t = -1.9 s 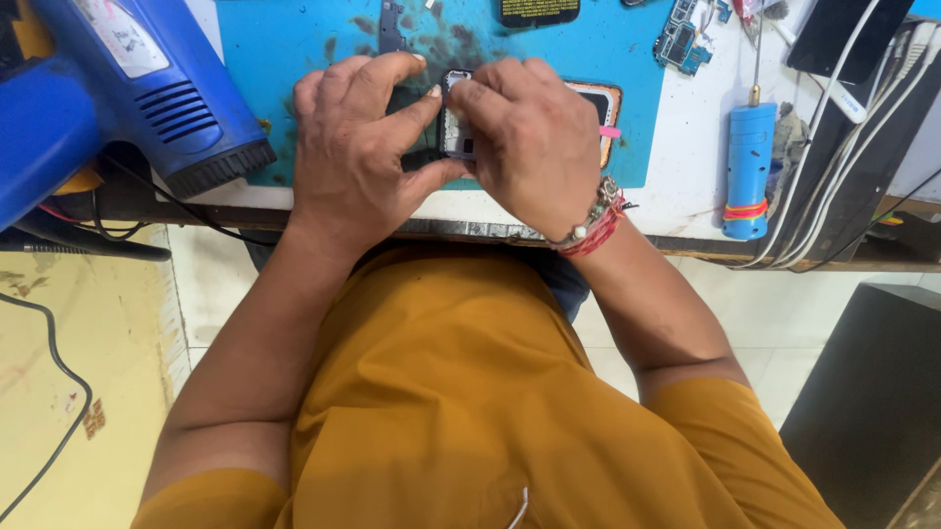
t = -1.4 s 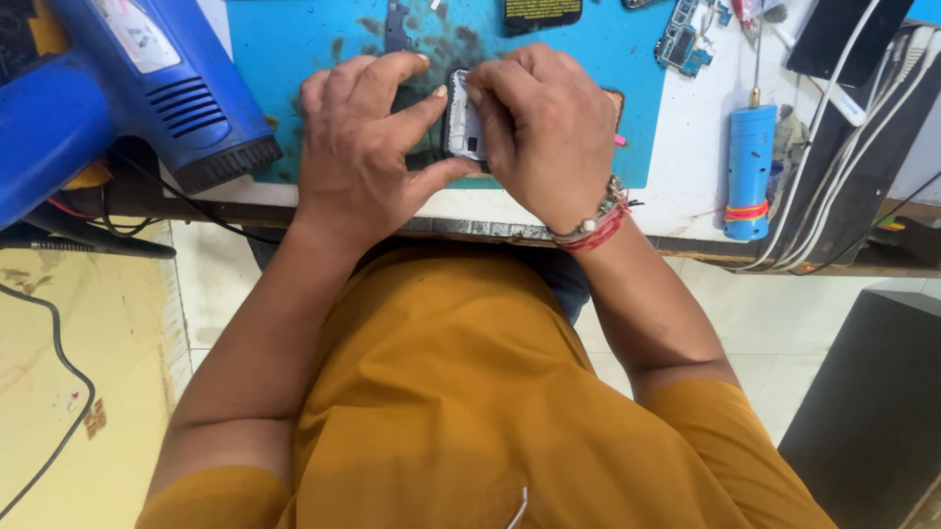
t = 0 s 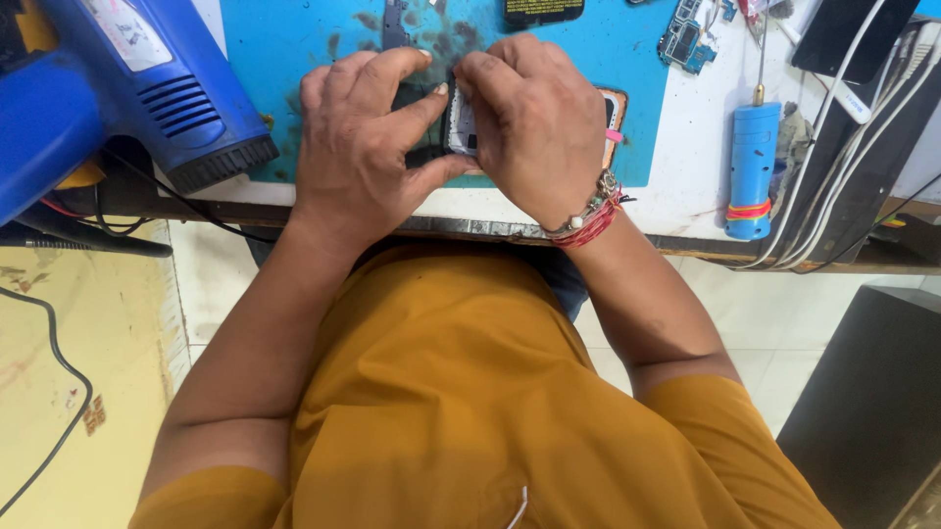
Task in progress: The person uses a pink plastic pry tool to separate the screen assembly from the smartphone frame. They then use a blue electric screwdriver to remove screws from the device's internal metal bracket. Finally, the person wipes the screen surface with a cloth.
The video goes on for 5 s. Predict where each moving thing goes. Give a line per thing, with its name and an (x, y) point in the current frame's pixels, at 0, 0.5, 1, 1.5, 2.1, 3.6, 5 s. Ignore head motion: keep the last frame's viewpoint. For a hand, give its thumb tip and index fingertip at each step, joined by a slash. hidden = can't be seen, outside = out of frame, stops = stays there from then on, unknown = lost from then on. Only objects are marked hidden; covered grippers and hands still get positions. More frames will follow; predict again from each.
smartphone frame with orange edge: (534, 122) (539, 124) (537, 125) (510, 125) (503, 125) (503, 123) (509, 119)
pink plastic blade tool: (610, 135) (603, 140) (708, 168) (594, 165) (534, 50) (646, 89) (635, 152)
left hand: (465, 173)/(437, 99) (454, 169)/(438, 103) (465, 172)/(431, 98) (509, 232)/(474, 105) (512, 226)/(468, 98) (510, 225)/(469, 95) (511, 225)/(461, 103)
right hand: (470, 85)/(464, 70) (470, 160)/(449, 140) (535, 178)/(569, 101) (534, 147)/(570, 123) (494, 34)/(497, 27) (491, 54)/(485, 46) (491, 155)/(480, 147)

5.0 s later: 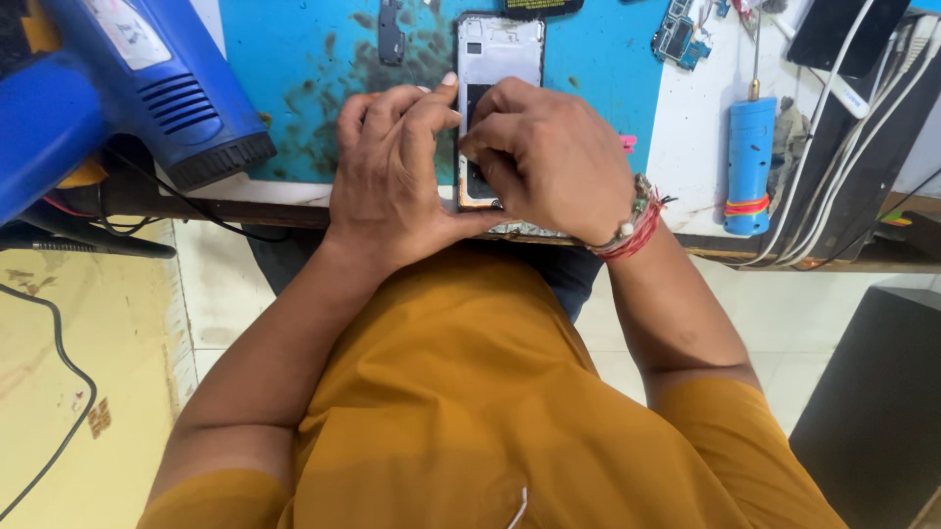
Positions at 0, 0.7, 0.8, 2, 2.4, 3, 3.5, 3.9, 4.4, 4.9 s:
smartphone frame with orange edge: (498, 112) (495, 110) (496, 108) (497, 110) (496, 114) (499, 119) (527, 148) (496, 124) (473, 120) (464, 115)
pink plastic blade tool: (625, 143) (617, 173) (617, 179) (619, 181) (632, 145) (648, 102) stops
dirty grey cloth: (791, 132) (791, 132) (791, 132) (791, 132) (791, 132) (791, 132) (793, 121) (815, 151) (542, 148) (548, 150)
left hand: (504, 218)/(450, 96) (488, 211)/(464, 109) (490, 210)/(465, 108) (491, 211)/(462, 112) (506, 217)/(464, 113) (514, 187)/(479, 75) (495, 164)/(581, 119) (524, 220)/(527, 152) (527, 217)/(507, 161) (525, 211)/(504, 159)
right hand: (482, 148)/(470, 140) (479, 187)/(469, 179) (480, 177)/(471, 169) (485, 202)/(470, 194) (616, 100)/(620, 75) (705, 136)/(717, 111) (779, 145)/(798, 132) (810, 165)/(818, 163) (552, 167)/(550, 147) (545, 144)/(553, 139)

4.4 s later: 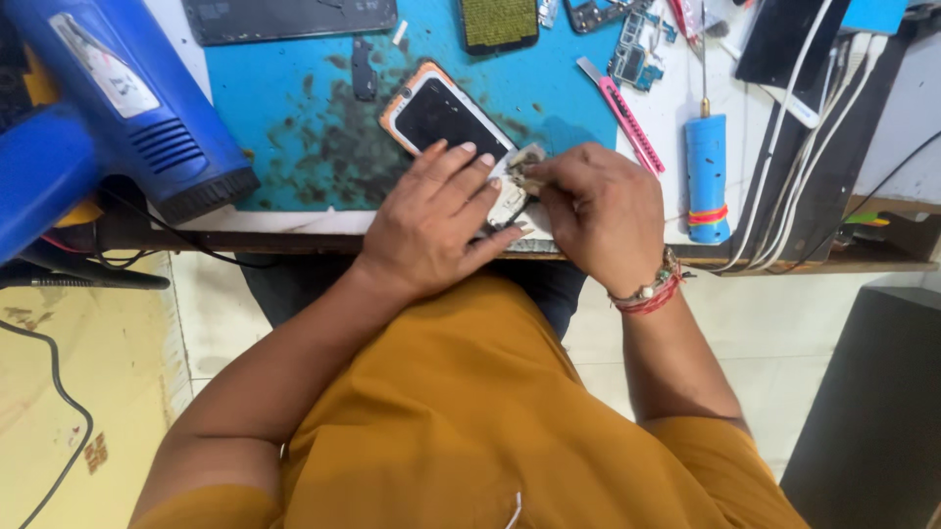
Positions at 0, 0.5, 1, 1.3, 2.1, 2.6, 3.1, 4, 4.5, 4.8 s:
dirty grey cloth: (526, 168) (533, 169) (524, 166) (447, 71) (486, 120) (448, 97) (429, 75) (422, 70) (437, 78) (536, 175)
right hand: (537, 185)/(534, 166) (529, 164)/(537, 158) (521, 155)/(531, 156) (467, 90)/(476, 88) (490, 116)/(502, 116) (459, 95)/(474, 95) (455, 90)/(460, 85) (434, 79)/(455, 80) (442, 85)/(462, 83) (528, 173)/(540, 169)

